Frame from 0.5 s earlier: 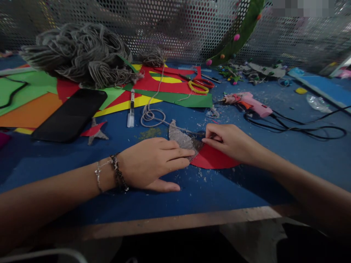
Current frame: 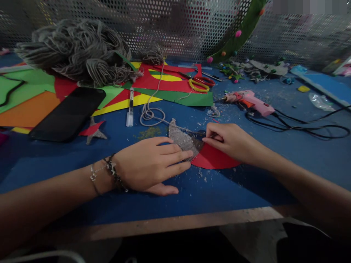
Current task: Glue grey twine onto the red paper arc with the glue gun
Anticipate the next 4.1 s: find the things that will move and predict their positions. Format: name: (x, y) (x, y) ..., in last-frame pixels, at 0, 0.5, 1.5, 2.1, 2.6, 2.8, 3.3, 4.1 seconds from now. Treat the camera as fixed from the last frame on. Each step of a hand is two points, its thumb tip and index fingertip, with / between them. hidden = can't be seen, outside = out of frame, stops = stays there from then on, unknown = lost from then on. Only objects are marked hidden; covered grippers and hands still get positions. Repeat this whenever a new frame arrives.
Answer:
left hand: (182, 188)/(188, 167) (186, 181)/(191, 159) (185, 176)/(193, 157) (184, 177)/(190, 164) (185, 171)/(189, 162) (184, 171)/(188, 162) (181, 156)/(174, 161) (172, 147)/(182, 142)
right hand: (204, 139)/(213, 142) (204, 139)/(213, 142) (204, 139)/(212, 142) (204, 139)/(211, 142) (204, 139)/(212, 142) (204, 139)/(212, 142) (205, 137)/(209, 138) (213, 173)/(206, 149)

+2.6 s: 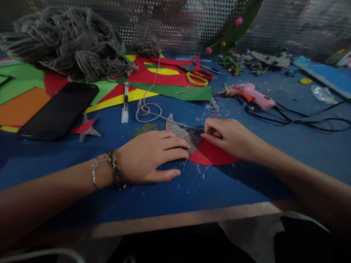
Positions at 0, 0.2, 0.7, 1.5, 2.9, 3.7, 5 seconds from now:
red paper arc partly wrapped in twine: (208, 153) (207, 153) (210, 153) (212, 154) (237, 148) (220, 151) (218, 151)
pink glue gun: (249, 94) (249, 94) (249, 94) (249, 94) (249, 94) (247, 90) (223, 112)
left hand: (182, 168)/(187, 159) (181, 168)/(185, 158) (177, 153)/(171, 158) (168, 144)/(178, 138) (189, 151)/(180, 159) (177, 159)/(185, 138) (176, 156)/(187, 139)
right hand: (202, 135)/(210, 138) (203, 134)/(210, 138) (203, 132)/(207, 133) (211, 169)/(204, 145) (220, 126)/(210, 117) (247, 97)/(255, 96) (233, 127)/(224, 113)

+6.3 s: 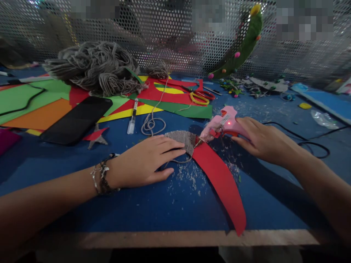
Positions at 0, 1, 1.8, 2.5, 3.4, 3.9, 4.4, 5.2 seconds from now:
red paper arc partly wrapped in twine: hidden (216, 167) (215, 167) (215, 166) (218, 171) (226, 201) (226, 201) (220, 169)
grey twine strand: (154, 125) (154, 125) (154, 125) (154, 125) (153, 125) (149, 117) (154, 129) (157, 117)
pink glue gun: (225, 125) (228, 119) (226, 123) (230, 117) (260, 115) (264, 118) stops
right hand: (232, 139)/(232, 130) (233, 132)/(235, 127) (232, 137)/(233, 128) (237, 131)/(237, 124) (261, 117)/(267, 126) (191, 175)/(173, 185) (198, 141)/(199, 141) (209, 140)/(207, 144)

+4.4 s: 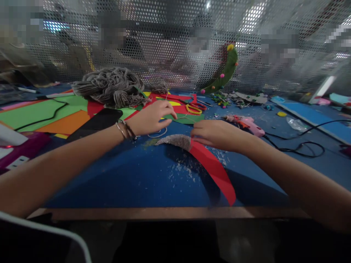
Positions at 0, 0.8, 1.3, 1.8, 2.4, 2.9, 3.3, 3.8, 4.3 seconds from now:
red paper arc partly wrapped in twine: (208, 160) (208, 160) (199, 180) stops
grey twine strand: (157, 133) (160, 123) (164, 126) stops
left hand: (172, 121)/(175, 121) (180, 148)/(186, 139) (176, 155)/(183, 157) (171, 180)/(183, 167) (168, 182)/(184, 168) (165, 182)/(182, 168) (164, 187)/(183, 166) (166, 185)/(182, 168) (168, 187)/(184, 165)
right hand: (192, 140)/(193, 141) (201, 139)/(200, 143) (196, 152)/(198, 156) (195, 151)/(199, 153) (193, 148)/(197, 152) (192, 146)/(197, 151) stops

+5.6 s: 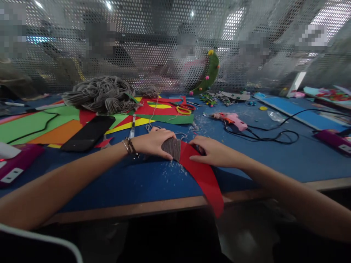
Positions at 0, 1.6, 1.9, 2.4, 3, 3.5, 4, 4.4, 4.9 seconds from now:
red paper arc partly wrapped in twine: (196, 165) (190, 151) (190, 151) (190, 153) (188, 153) (188, 152) stops
pink glue gun: (231, 120) (228, 117) (236, 105) (202, 136) (201, 138) (202, 136) (205, 133) (208, 131) (211, 128)
left hand: (173, 159)/(173, 144) (167, 153)/(165, 156) (168, 154)/(162, 156) (166, 160)/(169, 156) (166, 156)/(170, 156) stops
right hand: (191, 157)/(189, 152) (223, 121)/(233, 124) (231, 115)/(242, 112) (202, 147)/(210, 144) (202, 146)/(204, 143) (205, 145)/(206, 141) (207, 142)/(210, 141) (211, 139)/(214, 138) (213, 138)/(216, 135)

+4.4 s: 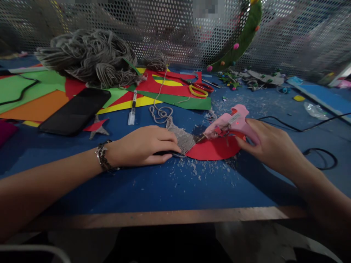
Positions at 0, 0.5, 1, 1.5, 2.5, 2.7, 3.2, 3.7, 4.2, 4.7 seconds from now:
grey twine strand: (161, 113) (161, 113) (160, 113) (162, 112) (161, 113) (161, 114) (172, 115) stops
pink glue gun: (231, 124) (236, 120) (256, 105) (256, 113) stops
left hand: (174, 153)/(179, 153) (173, 154)/(179, 154) (164, 145)/(172, 151) (166, 140)/(173, 143) (176, 176)/(184, 159) (175, 178)/(183, 158) (177, 170)/(186, 158) (177, 168)/(185, 157) (179, 168)/(183, 156) (181, 174)/(183, 155)
right hand: (236, 136)/(239, 134) (239, 134)/(242, 129) (251, 117)/(263, 119) (193, 159)/(185, 158) (193, 143)/(191, 144) (196, 144)/(192, 145) (206, 140)/(203, 142) (203, 136)/(206, 140) (201, 136)/(207, 139) (201, 135)/(208, 138)

